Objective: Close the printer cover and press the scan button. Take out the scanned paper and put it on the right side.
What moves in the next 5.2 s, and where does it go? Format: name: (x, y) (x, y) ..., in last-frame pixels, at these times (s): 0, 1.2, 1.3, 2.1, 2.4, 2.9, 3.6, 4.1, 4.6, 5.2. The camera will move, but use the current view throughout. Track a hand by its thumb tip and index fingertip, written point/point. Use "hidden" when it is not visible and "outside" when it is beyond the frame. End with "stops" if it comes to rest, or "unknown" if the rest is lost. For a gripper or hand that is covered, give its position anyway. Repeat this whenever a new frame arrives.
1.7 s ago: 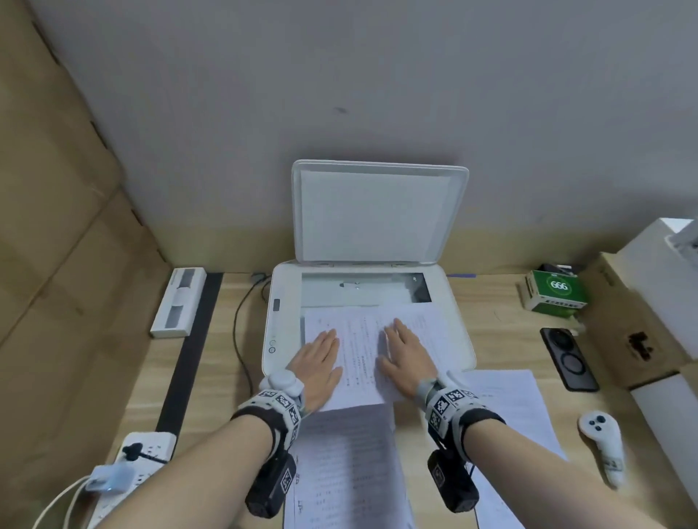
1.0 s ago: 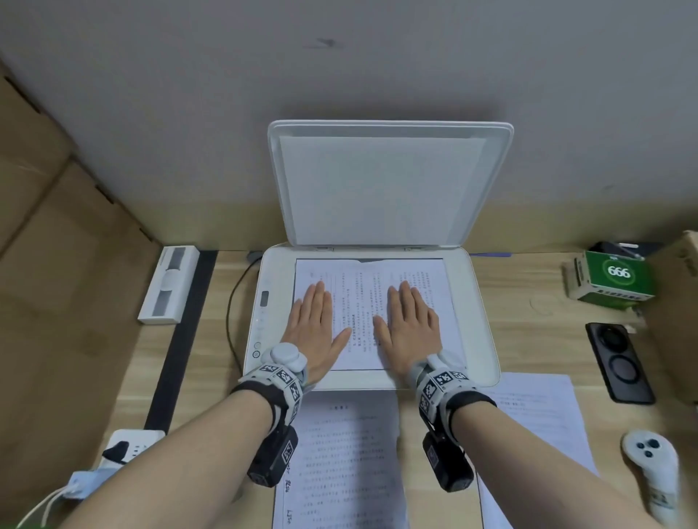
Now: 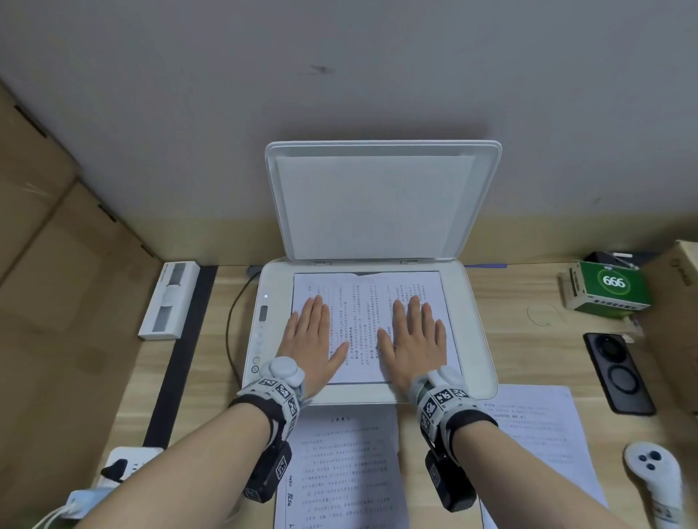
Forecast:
white printer scanner lid: (378, 202) (364, 267) (367, 289) (372, 323) (376, 322) (376, 322) (376, 322) (376, 322) (369, 322) (380, 259)
left hand: (345, 342)/(323, 305) (340, 304)/(321, 303) (344, 343)/(328, 315) (339, 373)/(330, 344) (275, 344)/(271, 310) (256, 327)/(250, 325) (259, 330)/(248, 314) (295, 398)/(311, 336) (291, 405)/(310, 357) (288, 264)/(307, 252)
right hand: (384, 330)/(400, 301) (407, 305)/(417, 295) (411, 347)/(417, 328) (394, 353)/(398, 351) (346, 335)/(339, 311) (311, 325)/(310, 293) (314, 329)/(312, 298) (358, 379)/(356, 341) (409, 402)/(407, 370) (432, 271)/(432, 239)

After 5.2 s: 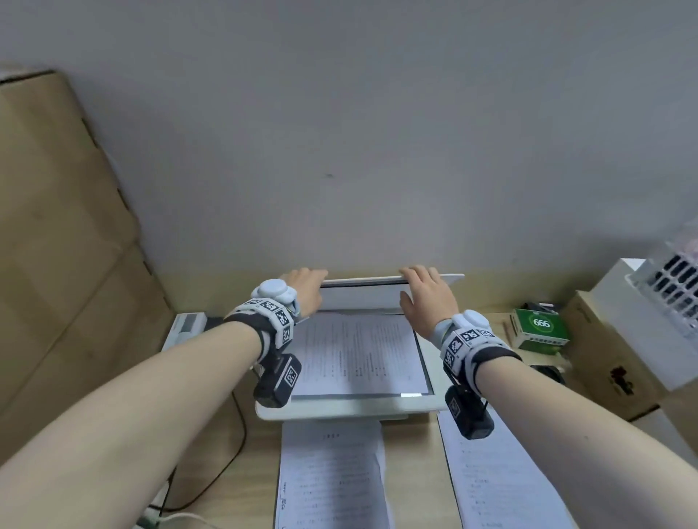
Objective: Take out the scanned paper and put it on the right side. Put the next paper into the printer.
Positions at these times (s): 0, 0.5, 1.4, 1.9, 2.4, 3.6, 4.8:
white printer scanner lid: (369, 292) (363, 259) stops
printed paper sheet: (358, 354) (358, 354) (362, 365) (373, 389) (447, 420) (504, 456) (504, 456)
printed paper sheet: (333, 480) (333, 480) (333, 480) (333, 480) (333, 480) (333, 480) outside
left hand: (308, 290)/(320, 284) (308, 267)/(325, 226) (320, 393)/(332, 359) (319, 414)/(348, 388) (406, 440)/(447, 429) (358, 480)/(370, 459) (308, 490)/(319, 474)
right hand: (405, 296)/(403, 275) (392, 259)/(395, 219) (366, 369)/(370, 353) (404, 398)/(407, 401) (509, 446)/(520, 456) (438, 478)/(446, 485) (391, 487)/(395, 498)

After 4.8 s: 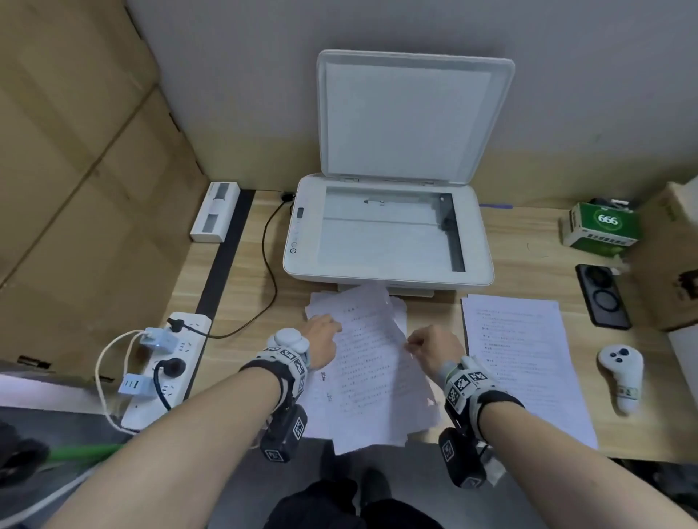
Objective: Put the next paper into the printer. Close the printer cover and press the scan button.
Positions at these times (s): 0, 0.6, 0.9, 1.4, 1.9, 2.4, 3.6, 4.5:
white printer scanner lid: (408, 118) (408, 118) (408, 118) (408, 118) (408, 118) (408, 118) (414, 114) (393, 212)
printed paper sheet: (371, 369) (386, 271) (391, 253) (390, 222) (392, 218) (393, 215) (396, 207) hidden
left hand: (329, 335)/(341, 326) (346, 269)/(356, 245) (354, 251)/(352, 226) (361, 225)/(351, 205) (361, 224)/(351, 204) (362, 223)/(352, 203) (359, 76)/(363, 63) (380, 269)/(374, 226)
right hand: (408, 345)/(411, 353) (400, 252)/(403, 224) (419, 247)/(431, 229) (420, 218)/(426, 197) (419, 218)/(426, 197) (420, 216)/(427, 195) (456, 106)/(472, 50) (417, 269)/(419, 236)

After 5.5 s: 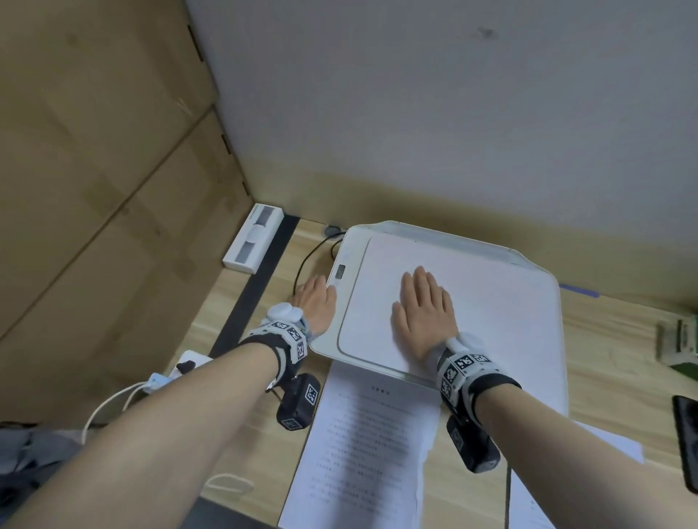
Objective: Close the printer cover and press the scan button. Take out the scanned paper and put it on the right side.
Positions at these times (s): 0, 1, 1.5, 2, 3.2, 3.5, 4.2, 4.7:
white printer scanner lid: (453, 312) (453, 312) (453, 312) (449, 304) (492, 194) stops
printed paper sheet: (441, 312) (441, 312) (441, 312) (441, 312) (441, 312) (441, 309) (456, 380) (559, 494)
left hand: (329, 285)/(323, 297) (331, 291)/(330, 273) (356, 358)/(390, 319) (365, 353)/(417, 328) (412, 224)/(448, 169) (382, 304)/(407, 264) (395, 383)/(443, 371) (496, 484)/(563, 497)
right hand: (399, 303)/(410, 273) (401, 313)/(408, 282) (451, 377)/(449, 346) (485, 377)/(488, 364) (501, 242)/(521, 199) (445, 327)/(452, 300) (545, 421)/(547, 421) outside

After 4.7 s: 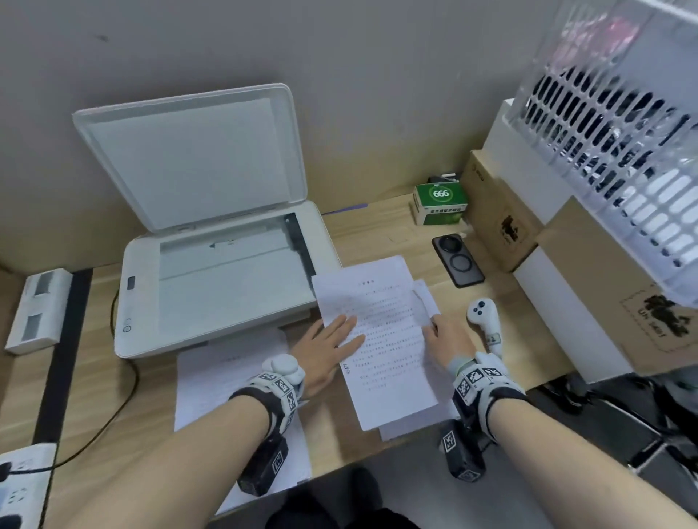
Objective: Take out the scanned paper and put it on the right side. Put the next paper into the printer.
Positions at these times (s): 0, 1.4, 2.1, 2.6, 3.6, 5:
printed paper sheet: (234, 398) (234, 398) (247, 428) (267, 407) (249, 293) (251, 277)
left hand: (324, 356)/(363, 332) (182, 424)/(197, 385) (188, 446)/(209, 421) (188, 388)/(213, 372) (196, 298)/(187, 281) (196, 278)/(186, 263)
right hand: (430, 326)/(437, 339) (266, 379)/(285, 382) (279, 397)/(286, 398) (269, 343)/(272, 349) (269, 265)/(286, 251) (268, 257)/(277, 235)

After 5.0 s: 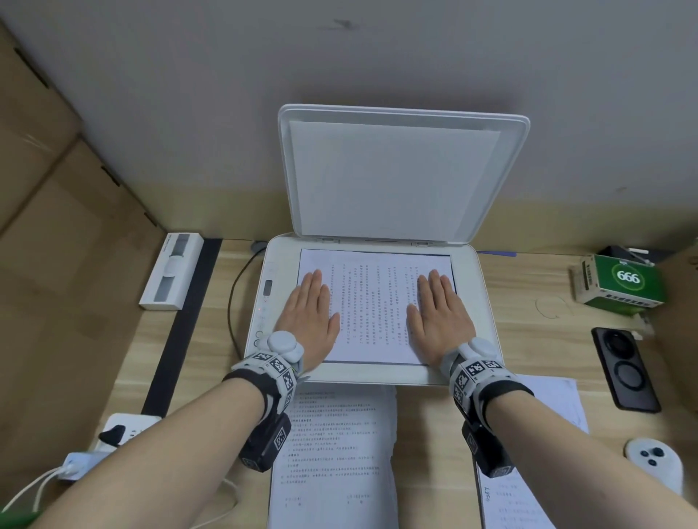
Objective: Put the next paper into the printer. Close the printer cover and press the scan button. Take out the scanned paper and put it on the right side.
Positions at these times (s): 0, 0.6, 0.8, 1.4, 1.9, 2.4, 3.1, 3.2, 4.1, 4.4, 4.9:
white printer scanner lid: (395, 177) (395, 177) (395, 177) (380, 264) (383, 305) (379, 306) (379, 306) (379, 306) (379, 306) (376, 299) (397, 241)
left hand: (336, 312)/(322, 282) (328, 192)/(331, 145) (322, 158)/(321, 96) (341, 304)/(342, 272) (330, 363)/(341, 314) (258, 316)/(248, 285) (260, 301)/(263, 282) (260, 300)/(260, 282) (304, 378)/(332, 325) (305, 366)/(330, 332) (306, 248)/(330, 240)
right hand: (413, 306)/(424, 278) (426, 224)/(433, 207) (437, 181)/(446, 141) (405, 313)/(409, 288) (383, 351)/(390, 312) (326, 310)/(332, 275) (327, 310)/(331, 274) (328, 310)/(331, 275) (372, 378)/(377, 339) (409, 375)/(411, 349) (441, 239)/(439, 241)

